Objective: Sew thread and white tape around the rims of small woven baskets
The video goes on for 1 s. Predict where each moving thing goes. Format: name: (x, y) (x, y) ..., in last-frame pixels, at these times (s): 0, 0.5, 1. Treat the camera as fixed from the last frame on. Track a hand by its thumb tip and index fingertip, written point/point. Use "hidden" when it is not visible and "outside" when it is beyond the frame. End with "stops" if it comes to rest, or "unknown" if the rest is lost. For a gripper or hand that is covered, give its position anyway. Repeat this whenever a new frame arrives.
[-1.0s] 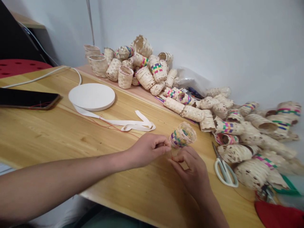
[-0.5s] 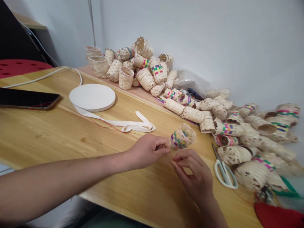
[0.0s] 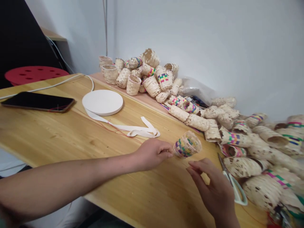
left hand: (172, 155)/(169, 160) (169, 155)/(167, 160) (173, 178)/(173, 183)
right hand: (190, 168)/(188, 166) (193, 178)/(193, 178) (209, 174)/(208, 174)

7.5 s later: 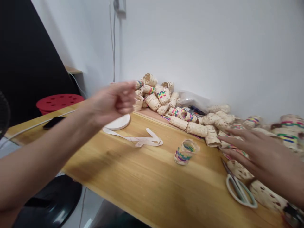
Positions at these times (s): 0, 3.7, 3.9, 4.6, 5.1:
small woven basket with coloured band: (186, 152) (186, 152) (186, 150) (173, 150) (165, 135)
right hand: (228, 149)/(219, 142) (274, 153)/(273, 146) (200, 151)/(198, 151) unknown

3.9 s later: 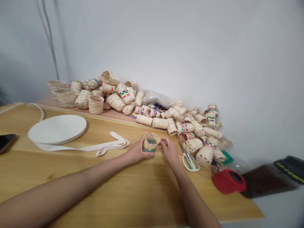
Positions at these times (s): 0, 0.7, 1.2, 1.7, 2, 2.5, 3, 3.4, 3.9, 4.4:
small woven basket with coloured band: (151, 144) (138, 147) (128, 135) (138, 143) (138, 142) (140, 148) (137, 149) (138, 149) (140, 149) (140, 151)
thin red thread: hidden hidden (168, 137) (168, 144) stops
left hand: (154, 155)/(150, 136) (142, 156)/(140, 140) (136, 136)/(131, 130) (140, 150)/(140, 136) (142, 155)/(140, 136) (135, 137)/(140, 136) (135, 141)/(137, 138) (135, 141)/(135, 140) (137, 141)/(137, 141) (139, 144)/(142, 138)

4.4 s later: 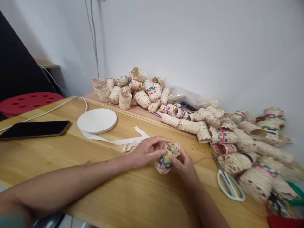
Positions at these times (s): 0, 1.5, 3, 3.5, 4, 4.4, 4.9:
small woven basket with coloured band: (167, 158) (170, 145) stops
white tape strip: (129, 141) hidden (144, 147) (144, 151) (124, 168) (118, 141) (126, 161)
right hand: (171, 157)/(169, 141) (185, 145)/(189, 134) unknown

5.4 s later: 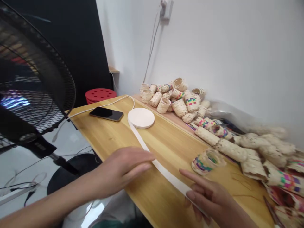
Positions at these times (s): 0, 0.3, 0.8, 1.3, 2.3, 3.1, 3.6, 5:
white tape strip: (166, 174) (200, 188) (181, 157) (190, 164) (187, 165) (168, 153) (172, 157) (154, 138)
left hand: (147, 169)/(155, 162) (197, 180)/(190, 183) unknown
right hand: (186, 192)/(177, 171) (210, 196)/(196, 177) (259, 213)/(244, 206) (185, 164)/(176, 158) (242, 196)/(231, 197) (212, 184)/(209, 188) (215, 187)/(210, 174) (228, 173)/(225, 176)

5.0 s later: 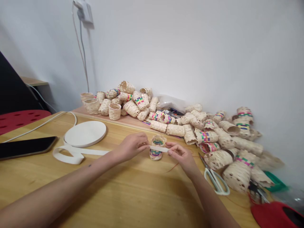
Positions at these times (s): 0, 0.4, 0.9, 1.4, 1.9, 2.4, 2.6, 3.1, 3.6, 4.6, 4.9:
small woven basket with coloured band: (157, 148) (157, 148) (157, 148) (157, 149) (157, 150) (160, 155) (160, 156) (162, 156) (160, 155) (163, 154) (164, 156)
white tape strip: (97, 153) (96, 152) (100, 151) (96, 151) (98, 151) (104, 151) (105, 151) (106, 152) (105, 153) (108, 154) (104, 153)
left hand: (149, 146)/(148, 148) (150, 145)/(149, 147) (151, 146)/(150, 148) (151, 146)/(152, 149) (153, 146)/(153, 148) (153, 150)/(154, 152) (154, 151)/(154, 154) (156, 154)/(156, 156) (155, 156)/(155, 157) (157, 155)/(158, 157) (154, 150)/(154, 151)
right hand: (168, 151)/(169, 154) (168, 148)/(169, 151) (167, 147)/(168, 151) (167, 149)/(169, 152) (167, 148)/(168, 152) (168, 151)/(169, 152) (169, 151)/(170, 152) (169, 150)/(169, 152) (167, 153)/(166, 149) (163, 156)/(166, 146) (166, 154)/(167, 145)

